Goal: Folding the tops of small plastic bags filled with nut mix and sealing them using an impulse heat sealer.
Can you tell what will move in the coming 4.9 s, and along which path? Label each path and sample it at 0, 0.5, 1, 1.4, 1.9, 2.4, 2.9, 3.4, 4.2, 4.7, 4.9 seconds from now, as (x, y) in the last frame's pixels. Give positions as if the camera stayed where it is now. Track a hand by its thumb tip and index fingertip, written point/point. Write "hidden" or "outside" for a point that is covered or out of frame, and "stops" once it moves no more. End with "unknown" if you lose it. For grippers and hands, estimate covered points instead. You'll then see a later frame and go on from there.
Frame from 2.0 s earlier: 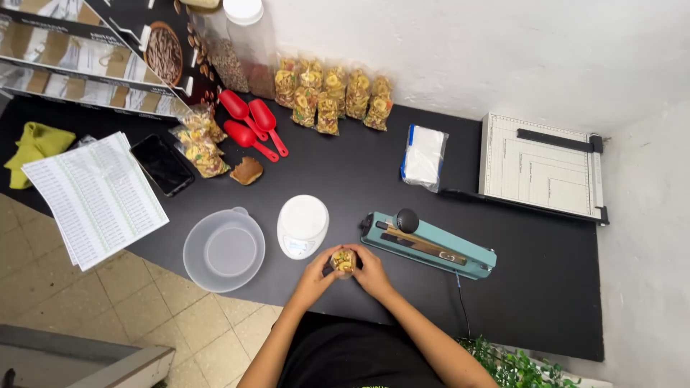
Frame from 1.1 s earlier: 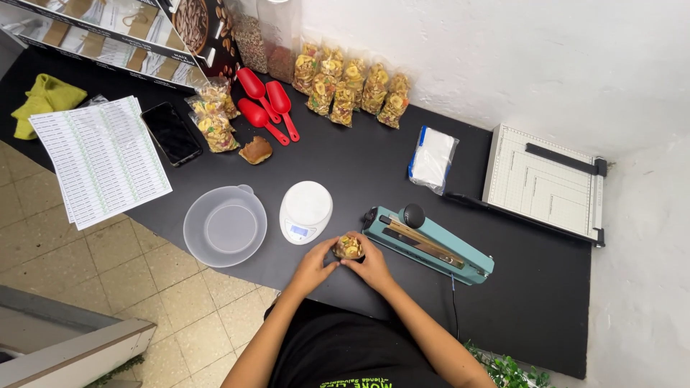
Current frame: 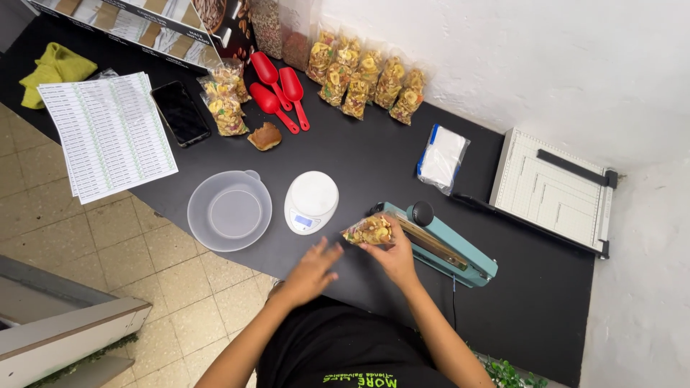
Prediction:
small plastic bag of nut mix: (369, 231) (361, 233) (359, 233) (353, 236) (348, 244) (349, 244) (349, 247) (346, 250) (341, 255) (346, 256) (348, 250)
left hand: (333, 275)/(339, 249) (264, 301)/(270, 273) (324, 324)/(317, 313) (351, 275)/(340, 227) (354, 255)/(354, 228) (350, 252)/(348, 232) (352, 242)/(350, 232) (342, 231)/(344, 232) (337, 235)/(338, 236) (350, 242)/(354, 241) (353, 239)/(357, 241)
right hand: (361, 246)/(378, 216) (354, 250)/(368, 221) (352, 251)/(364, 220) (344, 255)/(359, 220) (343, 257)/(350, 230) (348, 254)/(352, 233) (357, 240)/(356, 236) (363, 234)/(357, 235) (357, 234)/(351, 236) (363, 232)/(359, 234) (367, 234)/(361, 232)

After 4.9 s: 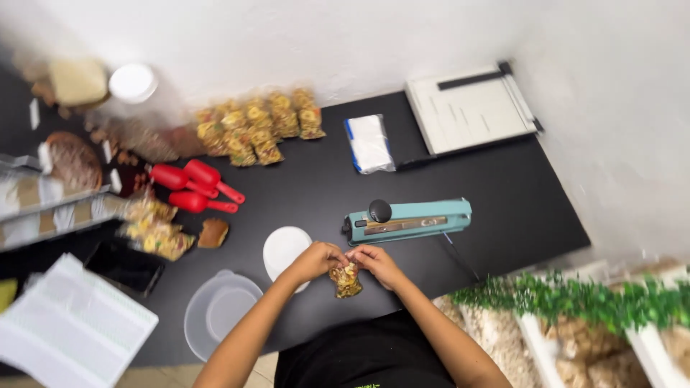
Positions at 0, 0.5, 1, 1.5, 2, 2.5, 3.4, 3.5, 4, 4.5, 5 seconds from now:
small plastic bag of nut mix: (346, 278) (381, 250) (417, 246) stops
left hand: (344, 267)/(348, 265) (374, 225)/(378, 223) (418, 218)/(425, 218) (411, 214)/(419, 214) (406, 214)/(415, 213) (402, 215)/(409, 213) (404, 211)/(413, 213) (405, 212)/(413, 215) (407, 217)/(416, 219) (396, 220)/(409, 215) (402, 221)/(419, 213)
right hand: (352, 252)/(346, 255) (377, 237)/(381, 236) (418, 230)/(417, 239) (458, 226)/(454, 235) (416, 212)/(413, 210) (418, 211)/(418, 209) (422, 212)/(415, 211) (422, 212)/(416, 211) (425, 216)/(420, 213) (423, 211)/(423, 208) (427, 198)/(425, 197)

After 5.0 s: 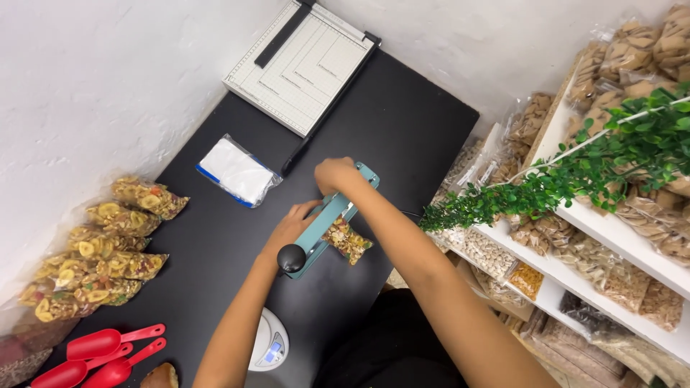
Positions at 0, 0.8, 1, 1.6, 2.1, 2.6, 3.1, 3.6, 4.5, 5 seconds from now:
small plastic bag of nut mix: (348, 240) (354, 232) (354, 232) (357, 232) (352, 230) (354, 240) (354, 247) (351, 252) outside outside
left hand: (321, 234)/(329, 215) (308, 226)/(313, 210) (291, 257)/(297, 241) (289, 293)/(297, 280) (314, 234)/(321, 227) (319, 224)/(324, 220) (324, 226)/(335, 213) (303, 241)/(298, 223) outside outside
right hand: (328, 187)/(325, 187) (282, 223)/(278, 205) (287, 222)/(281, 203) (290, 223)/(283, 207) (291, 225)/(284, 209) (289, 219)/(280, 212) (372, 218)/(370, 214) (352, 247)/(347, 235) (206, 385)/(188, 375) (258, 342)/(247, 333)

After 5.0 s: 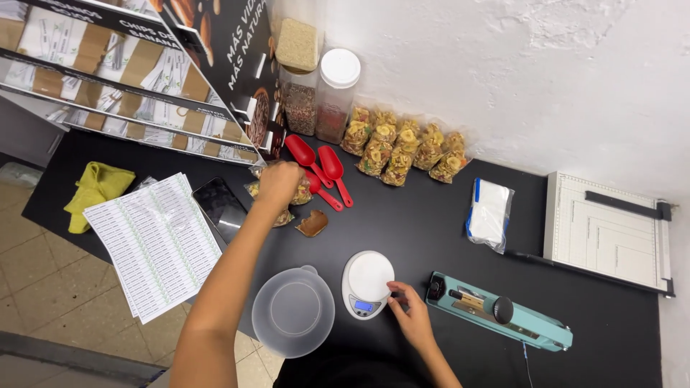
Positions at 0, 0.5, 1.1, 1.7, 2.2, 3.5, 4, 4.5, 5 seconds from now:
small plastic bag of nut mix: (374, 156) (374, 156) (374, 156) (379, 162) (429, 239) (449, 326) (427, 337) (420, 334) (422, 331)
left hand: (294, 184)/(294, 185) (277, 181)/(289, 173) (391, 179)/(400, 157) (380, 164)/(391, 168) (431, 235)/(438, 232) (399, 291)/(401, 292) (440, 382)/(459, 344) (425, 355)/(443, 335) (424, 349)/(439, 328)
right hand: (389, 298)/(388, 284) (391, 306)/(389, 293) (404, 316)/(404, 314) (404, 314)/(406, 318) (413, 291)/(423, 280) (412, 333)/(450, 298) (406, 343)/(430, 318) (409, 339)/(424, 318) (430, 339)/(435, 331)

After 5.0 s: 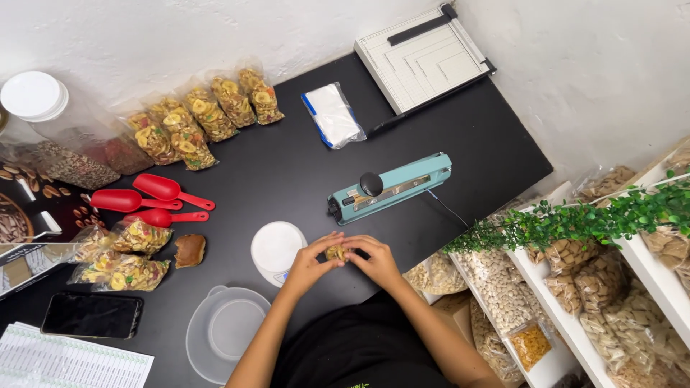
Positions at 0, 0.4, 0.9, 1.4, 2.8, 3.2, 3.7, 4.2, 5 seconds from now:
small plastic bag of nut mix: (336, 253) (344, 253) (345, 252) (357, 253) (356, 280) (356, 284) (356, 282) (350, 276) (349, 271)
left hand: (346, 265)/(345, 240) (343, 252)/(343, 244) (335, 235)/(342, 238) (371, 268)/(356, 236) (371, 297)/(350, 255) (372, 305)/(353, 255) (371, 309)/(357, 258) (368, 299)/(350, 253) (368, 291)/(350, 249)
right hand: (344, 254)/(342, 245) (350, 245)/(349, 246) (358, 236)/(351, 241) (383, 229)/(369, 233) (379, 270)/(368, 260) (375, 282)/(370, 269) (393, 283)/(377, 270) (378, 297)/(370, 271) (367, 294)/(364, 281)

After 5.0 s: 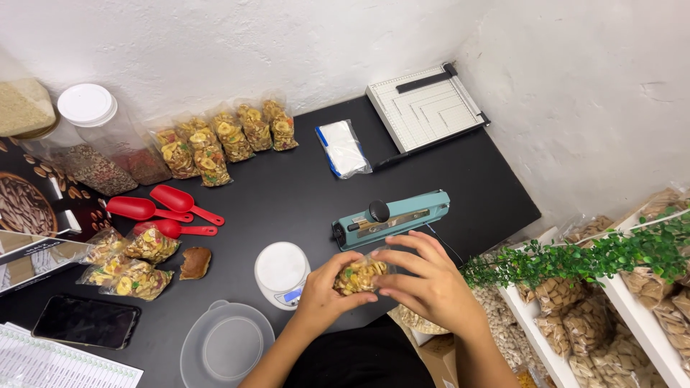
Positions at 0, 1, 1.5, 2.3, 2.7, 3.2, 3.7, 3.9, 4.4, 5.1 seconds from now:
small plastic bag of nut mix: (361, 276) (367, 273) (379, 254) (373, 247) (373, 247) (372, 246) (373, 249) (374, 251) (374, 251) (394, 271)
left hand: (376, 300)/(360, 260) (369, 268)/(372, 258) (370, 252)/(375, 253) (379, 262)/(365, 237) (377, 256)/(367, 237) (376, 255)/(366, 240) (368, 243)/(369, 243) (368, 240)/(370, 241) (379, 246)/(372, 234) (401, 255)/(388, 259)
right hand: (380, 294)/(377, 283) (370, 273)/(369, 270) (381, 261)/(380, 258) (384, 244)/(388, 245) (376, 250)/(373, 237) (376, 248)/(375, 236) (379, 249)/(377, 238) (379, 243)/(379, 240) (377, 239)/(379, 233) (391, 250)/(397, 241)

